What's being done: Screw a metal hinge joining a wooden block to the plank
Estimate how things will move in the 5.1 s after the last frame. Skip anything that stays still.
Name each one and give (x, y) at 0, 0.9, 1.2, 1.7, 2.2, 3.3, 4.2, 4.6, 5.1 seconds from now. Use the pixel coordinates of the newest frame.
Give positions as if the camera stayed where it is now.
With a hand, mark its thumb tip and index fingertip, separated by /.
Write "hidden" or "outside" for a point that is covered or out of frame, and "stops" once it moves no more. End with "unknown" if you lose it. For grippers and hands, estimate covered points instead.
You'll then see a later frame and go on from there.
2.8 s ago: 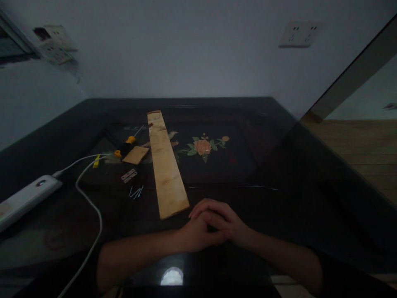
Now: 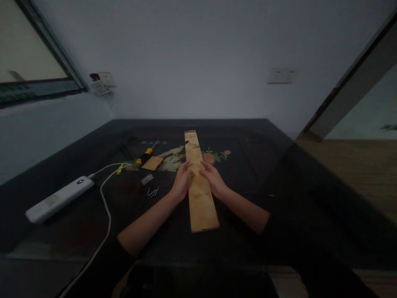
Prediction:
long wooden plank: (197, 175) (222, 191) (222, 188) stops
yellow and black screwdriver: (148, 153) (148, 153) (148, 153) (148, 153) (148, 153) (223, 163) (249, 170) (244, 174) (243, 175)
left hand: (193, 173)/(192, 162) (219, 188)/(216, 174) (222, 190)/(217, 174) (170, 141)/(171, 136) (150, 159)/(147, 153) (220, 176)/(218, 158) (234, 221)/(244, 206) (236, 220)/(242, 211) (237, 224)/(243, 210)
right hand: (200, 165)/(199, 162) (227, 190)/(226, 177) (228, 191)/(228, 178) (232, 184)/(232, 173) (231, 180)/(229, 172) (223, 166)/(219, 167) (245, 170)/(243, 163) (244, 175)/(240, 166) (242, 176)/(239, 168)

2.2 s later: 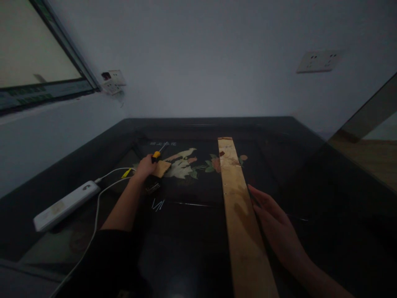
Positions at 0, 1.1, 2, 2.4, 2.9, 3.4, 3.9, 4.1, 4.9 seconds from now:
yellow and black screwdriver: (155, 156) (243, 180) (274, 185) (267, 189) (266, 191) (265, 191) (268, 193) stops
small square wooden block: (162, 169) (162, 169) (162, 169) (162, 169) (162, 169) (162, 169) (160, 170) (162, 170) (213, 187)
left hand: (156, 163)/(154, 156) (239, 196)/(235, 171) (257, 259)/(271, 239) (260, 260)/(268, 245) (263, 268)/(269, 245) (213, 183)/(217, 171) (170, 168)/(165, 158) (171, 167)/(167, 158) (211, 195)/(219, 180)
right hand: (254, 203)/(250, 190) (244, 185)/(237, 184) (269, 186)/(265, 175) (268, 191)/(262, 178) (265, 193)/(260, 181) (261, 187)/(260, 175) (248, 195)/(243, 185) (247, 196)/(241, 186) (243, 200)/(236, 189)

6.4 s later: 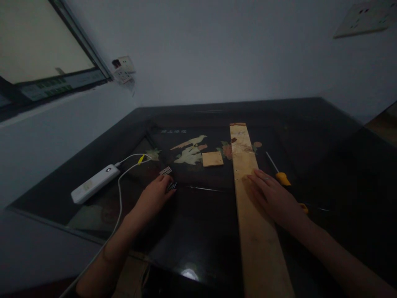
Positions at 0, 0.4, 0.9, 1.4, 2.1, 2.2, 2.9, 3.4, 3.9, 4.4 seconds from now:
metal hinge: (166, 171) (166, 171) (166, 171) (166, 171) (167, 171) (167, 171) (175, 169) (191, 178) (215, 177) (236, 177)
bunch of silver screws: (172, 186) (198, 188) (219, 216) stops
left hand: (173, 189)/(172, 185) (196, 190)/(197, 191) (222, 218)/(225, 217) (209, 185)/(212, 184) unknown
right hand: (254, 188)/(249, 177) (254, 188)/(248, 177) (254, 187)/(248, 176) (254, 187)/(248, 176) (252, 188)/(247, 177) (252, 188)/(247, 177) (229, 222)/(219, 215) (216, 222)/(208, 218) (216, 216)/(210, 216) (239, 180)/(240, 188)

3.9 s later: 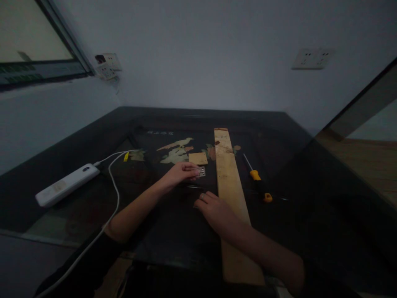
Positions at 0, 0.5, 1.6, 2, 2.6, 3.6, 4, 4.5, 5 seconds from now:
metal hinge: (200, 172) (218, 171) (225, 175) (225, 176) (224, 176) (219, 175) (212, 172) stops
left hand: (202, 173)/(200, 170) (219, 170)/(216, 170) (225, 184)/(224, 176) (222, 176)/(224, 173) (223, 178)/(223, 174) (220, 177)/(217, 176) (214, 173)/(211, 172) stops
right hand: (200, 208)/(195, 209) (220, 175)/(221, 182) (224, 177)/(225, 182) (226, 174)/(225, 179) (227, 174)/(227, 179) (223, 178)/(222, 183) (217, 195)/(216, 192) (215, 202)/(213, 199) (214, 194)/(213, 193)

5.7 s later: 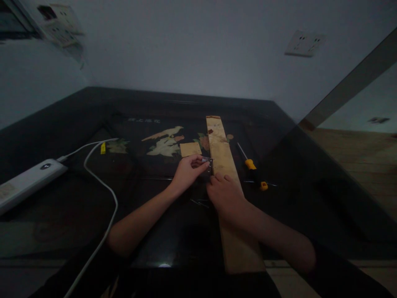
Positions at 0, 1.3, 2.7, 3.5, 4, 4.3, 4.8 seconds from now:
metal hinge: (208, 166) (219, 176) (222, 167) (219, 170) stops
left hand: (210, 164)/(208, 163) (227, 174)/(223, 175) (221, 172)/(222, 160) (219, 176)/(220, 165) (218, 177)/(220, 165) (219, 178)/(220, 165) (217, 173)/(219, 166)
right hand: (211, 190)/(209, 192) (229, 169)/(228, 156) (223, 168)/(224, 173) (230, 165)/(226, 165) (227, 169)/(222, 167) (225, 172)/(220, 170) (224, 173)/(219, 170)

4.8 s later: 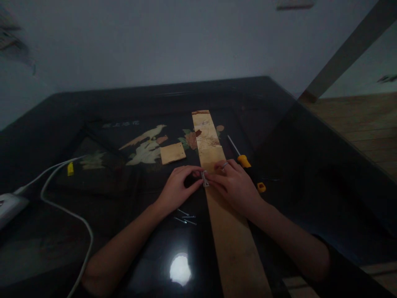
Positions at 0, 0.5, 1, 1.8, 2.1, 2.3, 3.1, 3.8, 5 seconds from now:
single silver screw: hidden hidden hidden hidden hidden hidden hidden (191, 210) (202, 172)
right hand: (211, 180)/(205, 176) (210, 182)/(205, 176) (211, 182)/(206, 174) (209, 182)/(205, 172) (210, 181)/(206, 171) (208, 182)/(205, 177) (192, 229)/(193, 220) (195, 212)/(197, 212) (206, 171)/(201, 171)

